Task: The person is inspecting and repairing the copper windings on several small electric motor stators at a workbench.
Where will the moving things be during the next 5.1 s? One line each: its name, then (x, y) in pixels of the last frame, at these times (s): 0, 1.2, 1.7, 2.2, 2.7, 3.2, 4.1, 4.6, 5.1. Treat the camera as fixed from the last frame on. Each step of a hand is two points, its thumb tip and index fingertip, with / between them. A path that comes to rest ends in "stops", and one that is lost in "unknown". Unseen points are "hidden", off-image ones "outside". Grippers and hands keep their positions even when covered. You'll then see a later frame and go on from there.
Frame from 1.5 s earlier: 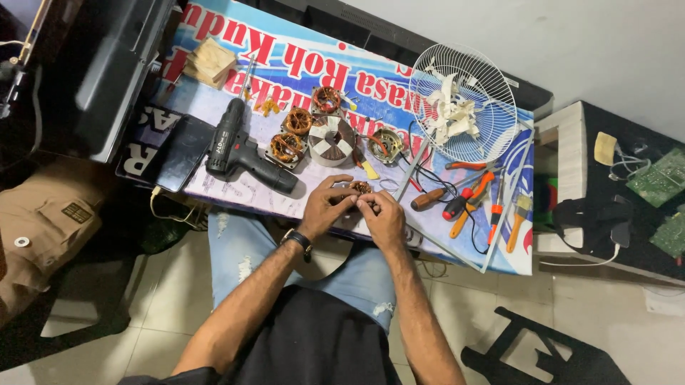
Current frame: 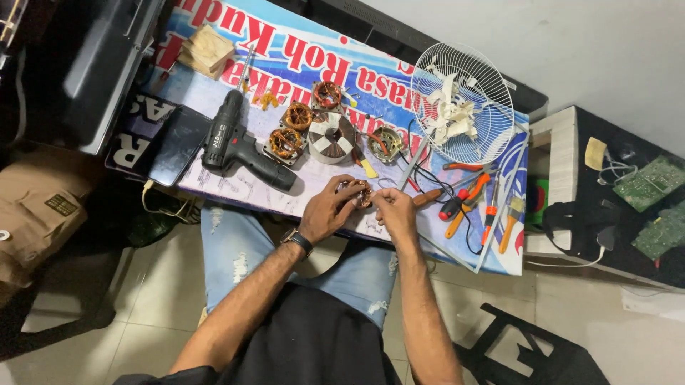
left hand: (357, 199)/(367, 189) (356, 201)/(367, 194) (357, 202)/(365, 197) (357, 202)/(367, 196) (358, 202)/(365, 196) (360, 199)/(366, 192) (367, 188)/(368, 183) (367, 192)/(369, 186) (362, 185)/(361, 177)
right hand: (372, 195)/(373, 199) (375, 193)/(375, 194) (374, 197)/(373, 199) (372, 200)/(372, 200) (371, 194)/(374, 194) (371, 192)/(373, 193) (373, 194)/(376, 194) (375, 193)/(376, 194) (371, 194)/(382, 184)

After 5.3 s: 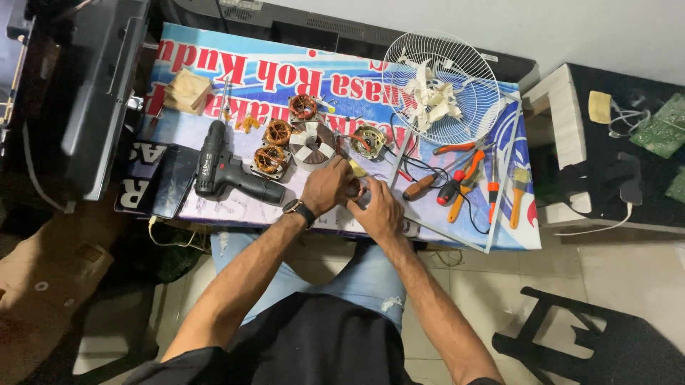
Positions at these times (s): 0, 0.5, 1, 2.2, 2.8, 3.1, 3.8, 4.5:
left hand: (350, 184)/(345, 174) (333, 165)/(329, 163) (346, 159)/(343, 162) (333, 165)/(333, 170) (332, 176)/(331, 179) (346, 184)/(344, 175) stops
right hand: (350, 202)/(366, 181) (345, 202)/(364, 184) (345, 200)/(359, 182) (344, 198)/(358, 172) (345, 199)/(359, 173) (347, 199)/(359, 173) (355, 182)/(357, 174) (355, 178)/(358, 174)

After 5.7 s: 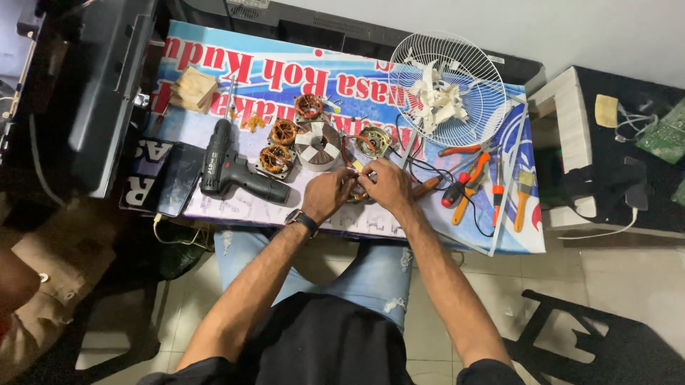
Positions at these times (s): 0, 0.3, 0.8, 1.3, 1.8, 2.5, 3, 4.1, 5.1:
left hand: (353, 181)/(354, 178) (352, 180)/(354, 177) (344, 188)/(343, 178) (340, 186)/(340, 187) (341, 186)/(341, 189) (342, 186)/(341, 190) (340, 187)/(339, 190) stops
right hand: (361, 178)/(365, 174) (359, 178)/(363, 174) (359, 179)/(364, 173) (359, 180)/(359, 167) (358, 177)/(355, 171) (358, 178)/(358, 172) (357, 177)/(356, 172) (327, 277)/(322, 284) (307, 260)/(320, 251)

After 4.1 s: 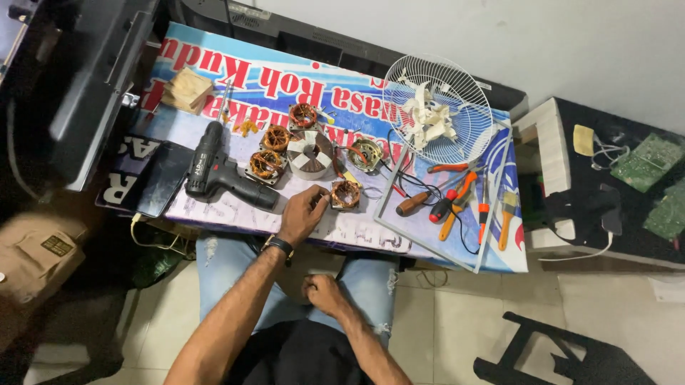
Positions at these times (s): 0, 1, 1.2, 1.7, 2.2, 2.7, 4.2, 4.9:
left hand: (327, 195)/(327, 197) (327, 197)/(328, 198) (326, 196)/(327, 196) (325, 197)/(327, 196) (325, 196)/(327, 196) (323, 196)/(325, 196) (333, 207)/(330, 201) (334, 209)/(328, 205)
right hand: (312, 291)/(306, 297) (292, 271)/(306, 263) (299, 274)/(302, 266) (298, 273)/(308, 266) (297, 275)/(311, 257) (337, 234)/(329, 237) (335, 206)/(339, 208) (335, 207)/(340, 209)

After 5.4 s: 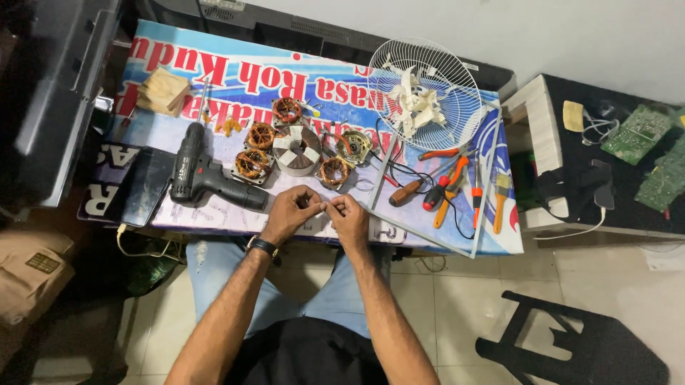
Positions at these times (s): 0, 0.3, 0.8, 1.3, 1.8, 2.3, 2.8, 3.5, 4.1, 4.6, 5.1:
left hand: (324, 205)/(319, 202) (324, 206)/(319, 201) (324, 206)/(318, 203) (324, 207)/(319, 202) (325, 206)/(317, 203) (324, 205)/(316, 204) (322, 205)/(317, 205) (320, 201)/(313, 208) (325, 210)/(318, 211) (323, 208)/(317, 212) (322, 198)/(333, 181)
right hand: (325, 204)/(331, 206) (325, 204)/(331, 205) (323, 204)/(331, 205) (323, 203)/(331, 204) (324, 203)/(331, 206) (324, 201)/(330, 206) (321, 202)/(330, 205) (334, 192)/(327, 204) (317, 188)/(318, 197) (320, 189)/(321, 194) (330, 198)/(327, 192)

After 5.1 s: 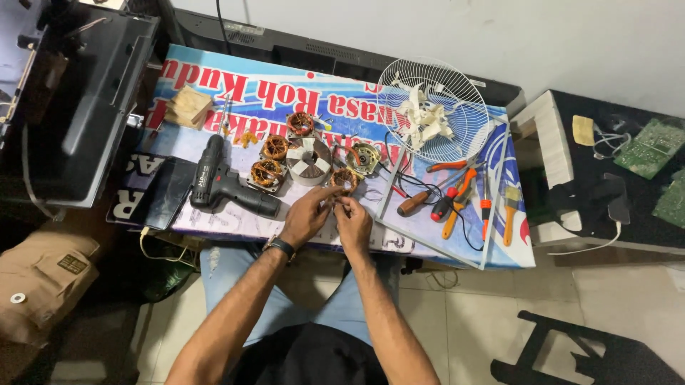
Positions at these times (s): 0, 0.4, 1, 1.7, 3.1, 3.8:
left hand: (332, 204)/(342, 187) (337, 198)/(336, 196) (338, 187)/(336, 186) (339, 188)/(336, 187) stops
right hand: (339, 204)/(337, 199) (341, 201)/(338, 203) (342, 203)/(338, 204) (343, 205)/(338, 210) (353, 189)/(351, 184) (350, 186)/(348, 186)

